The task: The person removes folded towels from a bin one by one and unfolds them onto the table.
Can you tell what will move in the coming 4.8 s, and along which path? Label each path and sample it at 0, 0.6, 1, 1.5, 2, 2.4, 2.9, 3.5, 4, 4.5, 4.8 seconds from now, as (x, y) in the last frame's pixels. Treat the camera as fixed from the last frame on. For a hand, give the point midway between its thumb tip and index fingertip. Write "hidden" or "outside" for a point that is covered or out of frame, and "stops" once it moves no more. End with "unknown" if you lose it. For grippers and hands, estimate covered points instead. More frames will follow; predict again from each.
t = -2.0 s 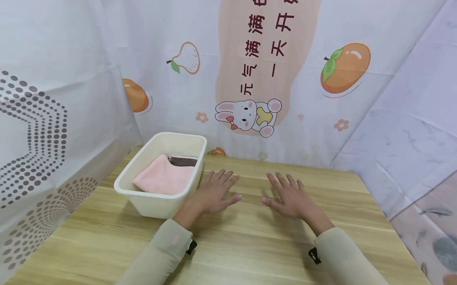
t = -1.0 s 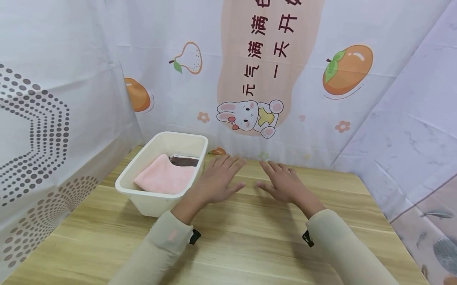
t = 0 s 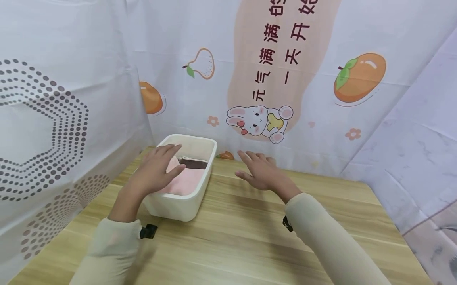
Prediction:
pink towel: (181, 181) (181, 181) (181, 181) (181, 181) (181, 181) (181, 181) (181, 181) (181, 181) (174, 172) stops
left hand: (179, 156) (149, 159) (139, 163) stops
right hand: (234, 162) (218, 155) (208, 153) (194, 154) (183, 155) (182, 158) (183, 164) (184, 169) (187, 169) (186, 169) (185, 165)

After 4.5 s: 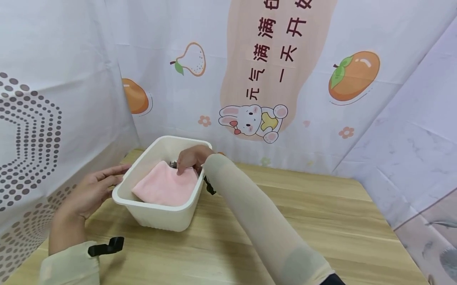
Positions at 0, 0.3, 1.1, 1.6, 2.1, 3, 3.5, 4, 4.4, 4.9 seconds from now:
pink towel: (164, 185) (164, 186) (164, 165) (176, 138) (228, 139) (273, 188) (269, 212) stops
left hand: (124, 173) (123, 173) (123, 173) (123, 173) (122, 174) (122, 174) (121, 174) (115, 175) (109, 167) (174, 162)
right hand: (176, 174) (175, 169) (174, 149) (190, 123) (237, 121) (277, 173) (281, 196) (285, 205) (287, 208) (287, 209)

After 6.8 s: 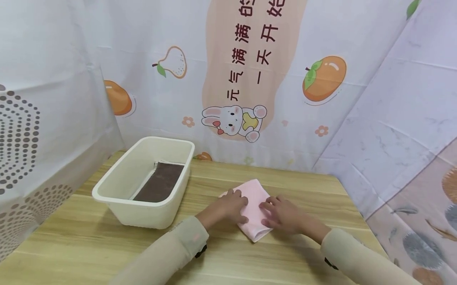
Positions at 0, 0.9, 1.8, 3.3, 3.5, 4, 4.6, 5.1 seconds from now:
pink towel: (253, 207) (262, 210) (266, 212) (292, 211) (291, 208) (291, 208) (291, 207) (298, 219)
left hand: (245, 216) (251, 212) (255, 229) (298, 242) (302, 245) (300, 243) (299, 236) (292, 212)
right hand: (260, 216) (268, 231) (268, 210) (309, 208) (313, 215) (315, 225) stops

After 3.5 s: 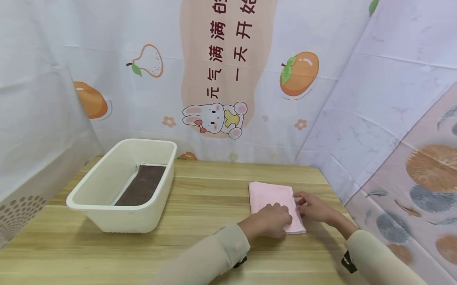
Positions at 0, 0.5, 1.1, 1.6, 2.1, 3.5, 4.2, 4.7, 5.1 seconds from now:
pink towel: (274, 201) (274, 201) (275, 200) (281, 211) (271, 209) (271, 209) (251, 206) stops
left hand: (286, 235) (284, 233) (283, 227) (275, 204) (239, 203) (235, 225) (202, 205) (196, 208) (211, 196)
right hand: (295, 205) (297, 215) (297, 218) (296, 218) (297, 217) (297, 218) (297, 218) (297, 216) (292, 198)

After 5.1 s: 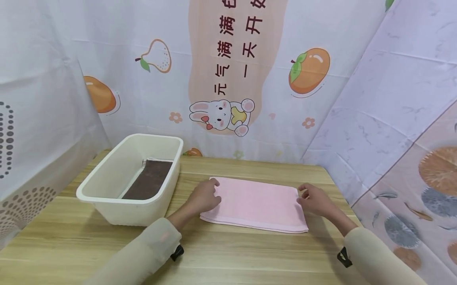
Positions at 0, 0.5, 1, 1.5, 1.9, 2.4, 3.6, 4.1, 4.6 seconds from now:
pink towel: (254, 205) (253, 204) (251, 205) (244, 213) (243, 220) (243, 220) (243, 220) (244, 220) (244, 209)
left hand: (217, 194) (233, 196) (230, 204) (220, 212) (220, 219) (212, 229) (188, 238) (200, 205) (203, 174)
right hand: (298, 198) (273, 199) (269, 202) (264, 212) (268, 218) (269, 224) (294, 245) (291, 214) (284, 178)

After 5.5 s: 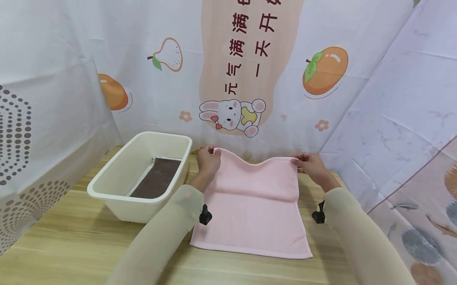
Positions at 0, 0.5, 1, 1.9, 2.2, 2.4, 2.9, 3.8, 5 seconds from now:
left hand: (217, 149) (213, 153) (212, 157) (210, 157) (213, 154) (216, 149) (220, 130) (200, 113) (158, 152)
right hand: (292, 159) (289, 161) (287, 166) (286, 165) (285, 162) (283, 160) (273, 152) (234, 147) (181, 169)

